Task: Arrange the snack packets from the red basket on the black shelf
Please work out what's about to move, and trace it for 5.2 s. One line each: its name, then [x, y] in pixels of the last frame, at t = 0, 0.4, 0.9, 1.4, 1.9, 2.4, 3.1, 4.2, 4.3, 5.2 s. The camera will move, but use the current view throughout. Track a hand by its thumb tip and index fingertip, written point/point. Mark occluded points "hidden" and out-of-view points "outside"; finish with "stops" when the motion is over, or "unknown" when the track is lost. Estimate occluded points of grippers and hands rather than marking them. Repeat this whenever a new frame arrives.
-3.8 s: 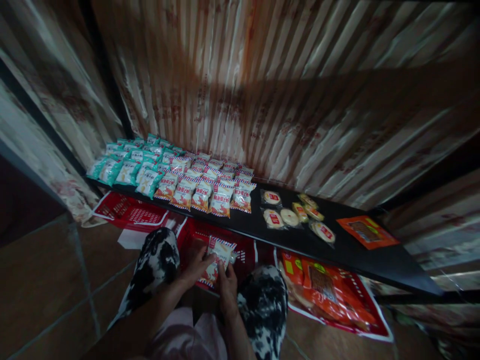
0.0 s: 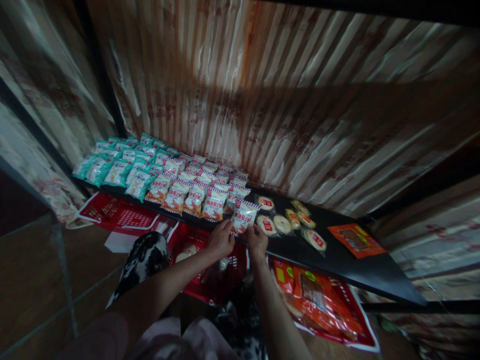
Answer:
white and orange snack packet with striped edges: [244, 217] [243, 214] [242, 209] [240, 209] [238, 209] [238, 209] [239, 206] stops
left hand: [232, 238]/[234, 223] [233, 236]/[234, 220] [231, 233]/[234, 219] [227, 231]/[234, 222] [226, 227]/[231, 214] [230, 225]/[236, 212] [228, 224]/[233, 213] [229, 224]/[230, 207] [229, 224]/[231, 207] [186, 208]/[184, 194]
right hand: [250, 224]/[247, 223] [250, 219]/[247, 220] [248, 214]/[246, 215] [248, 215]/[244, 215] [245, 216]/[243, 216] [245, 216]/[243, 216] [236, 210]/[249, 204] [229, 209]/[248, 202] stops

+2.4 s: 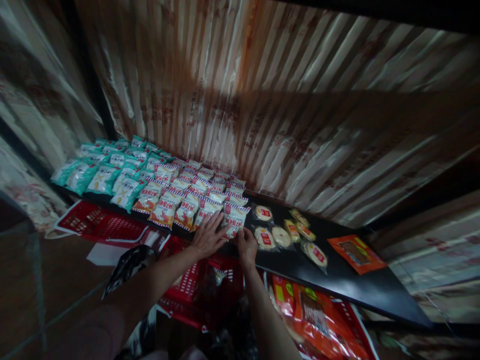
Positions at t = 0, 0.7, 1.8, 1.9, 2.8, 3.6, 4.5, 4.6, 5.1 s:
left hand: [225, 239]/[232, 225] [223, 237]/[229, 225] [225, 238]/[226, 219] [225, 239]/[226, 219] [177, 220]/[175, 204] [181, 215]/[180, 200] [181, 215]/[178, 199] [181, 215]/[178, 199] [174, 215]/[173, 199]
right hand: [242, 229]/[239, 228] [233, 222]/[246, 215] [224, 221]/[245, 213] [224, 221]/[245, 213] [224, 221]/[243, 210] [190, 220]/[196, 207] [192, 218]/[198, 204] [189, 218]/[195, 203] [182, 215]/[182, 201]

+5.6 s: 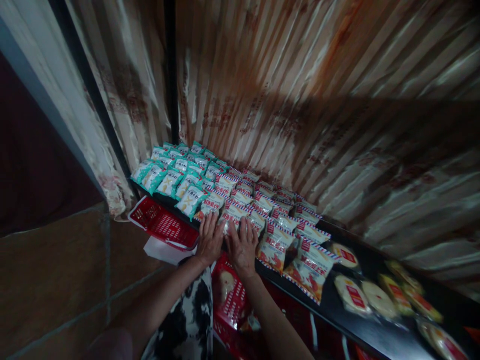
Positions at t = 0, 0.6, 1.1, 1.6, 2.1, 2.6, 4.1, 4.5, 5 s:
left hand: [221, 235]/[225, 221] [222, 231]/[226, 218] [198, 215]/[194, 202] [197, 204]/[194, 196] [200, 201]/[197, 192] [201, 205]/[198, 191] [203, 214]/[197, 199] [216, 230]/[218, 214] [229, 240]/[232, 225]
right hand: [229, 236]/[230, 221] [228, 228]/[232, 216] [228, 228]/[230, 215] [228, 228]/[231, 216] [228, 229]/[230, 216] [228, 228]/[230, 215] [224, 233]/[230, 217] [227, 235]/[231, 220] [241, 245]/[244, 230]

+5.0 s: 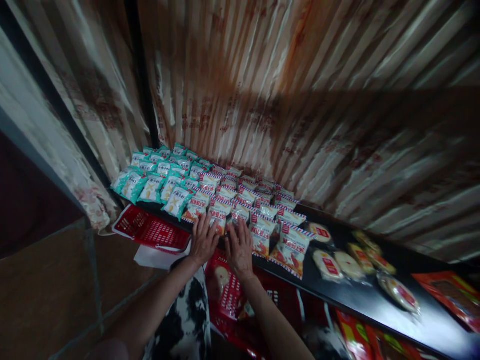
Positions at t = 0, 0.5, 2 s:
left hand: [218, 235]/[218, 220] [217, 234]/[218, 219] [248, 252]/[255, 238]
right hand: [229, 238]/[229, 223] [229, 238]/[228, 225] [256, 245]/[262, 229]

